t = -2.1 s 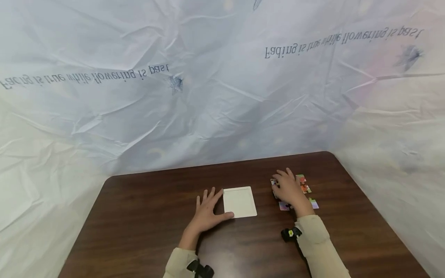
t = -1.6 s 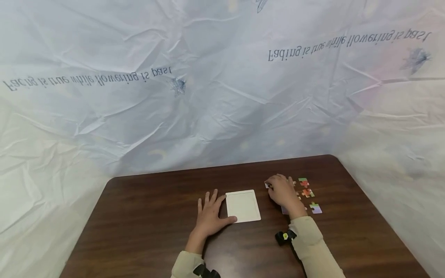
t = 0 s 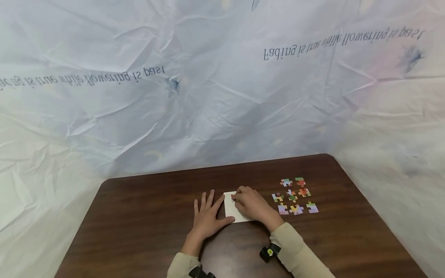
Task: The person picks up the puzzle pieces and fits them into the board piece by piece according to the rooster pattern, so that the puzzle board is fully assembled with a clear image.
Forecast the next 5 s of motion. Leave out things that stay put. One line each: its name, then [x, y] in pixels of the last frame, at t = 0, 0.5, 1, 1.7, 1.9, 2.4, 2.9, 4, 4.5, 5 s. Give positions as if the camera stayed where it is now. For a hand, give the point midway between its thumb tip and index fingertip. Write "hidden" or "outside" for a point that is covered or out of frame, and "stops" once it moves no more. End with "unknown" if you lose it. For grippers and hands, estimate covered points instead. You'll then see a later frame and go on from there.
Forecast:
light blue edge puzzle piece: [286, 182] [286, 182] [286, 182] [286, 182] [286, 182] [283, 183] [282, 182] [258, 189] [247, 196] [242, 197]
right hand: [234, 201] [231, 203] [234, 199] [287, 179] [289, 181] [287, 185] [285, 185] [260, 191] [249, 198] [242, 199]

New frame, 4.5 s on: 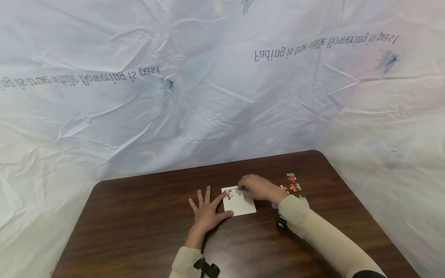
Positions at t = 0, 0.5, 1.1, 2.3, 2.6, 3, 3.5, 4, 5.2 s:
green and red corner puzzle piece: [291, 177] [291, 177] [291, 177] [291, 177] [290, 176] [289, 176] [289, 176] [289, 174] [260, 184]
right hand: [242, 194] [236, 195] [234, 196] [255, 187] [269, 183] [290, 178] [290, 177] [291, 175] [259, 187]

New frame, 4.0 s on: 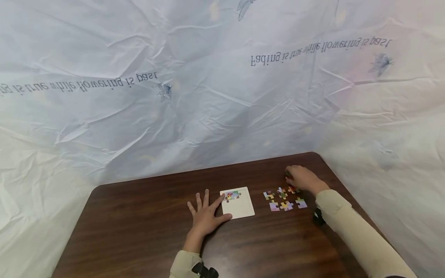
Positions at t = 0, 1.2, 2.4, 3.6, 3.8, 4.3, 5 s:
green and red corner puzzle piece: [287, 177] [259, 187] [243, 194] stops
right hand: [289, 178] [258, 190] [242, 199] [261, 188] [268, 192] stops

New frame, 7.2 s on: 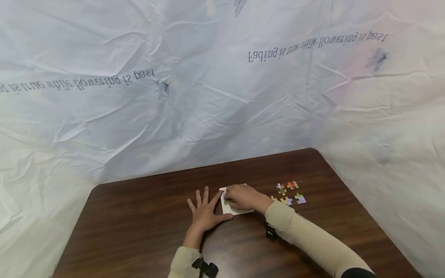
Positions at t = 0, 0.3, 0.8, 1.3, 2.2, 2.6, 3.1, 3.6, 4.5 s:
green multicolored center puzzle piece: [282, 189] [282, 189] [282, 189] [281, 188] [279, 185] [278, 187] [276, 187] [264, 188] [238, 198]
right hand: [227, 204] [227, 204] [240, 194] [265, 187] [280, 189] [279, 190] [276, 190] [263, 191] [237, 202]

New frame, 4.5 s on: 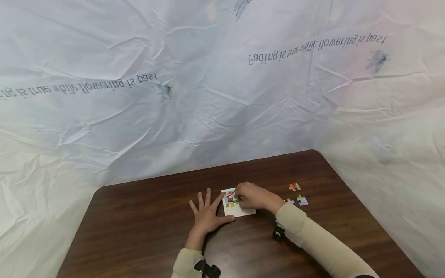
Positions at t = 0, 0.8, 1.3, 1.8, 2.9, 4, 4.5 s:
orange and red edge puzzle piece: [294, 187] [294, 187] [294, 187] [294, 187] [289, 185] [259, 194] [246, 199]
right hand: [239, 204] [239, 208] [247, 194] [294, 191] [291, 188] [259, 197] [248, 202]

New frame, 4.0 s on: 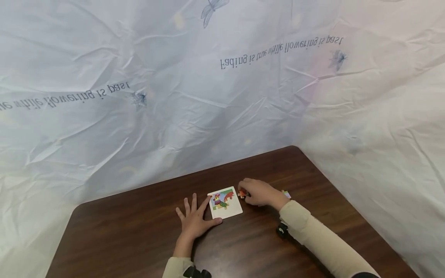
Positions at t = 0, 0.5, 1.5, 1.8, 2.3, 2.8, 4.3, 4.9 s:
orange and red edge puzzle piece: [243, 194] [231, 200] [230, 200] [230, 200] [230, 200] [230, 200] hidden hidden
lilac corner puzzle piece: [260, 201] [260, 201] [260, 201] [260, 201] [258, 201] [256, 200] [223, 210] [219, 213]
right hand: [243, 197] [233, 203] [234, 198] [255, 192] [258, 204] [255, 203] [222, 213] [216, 218]

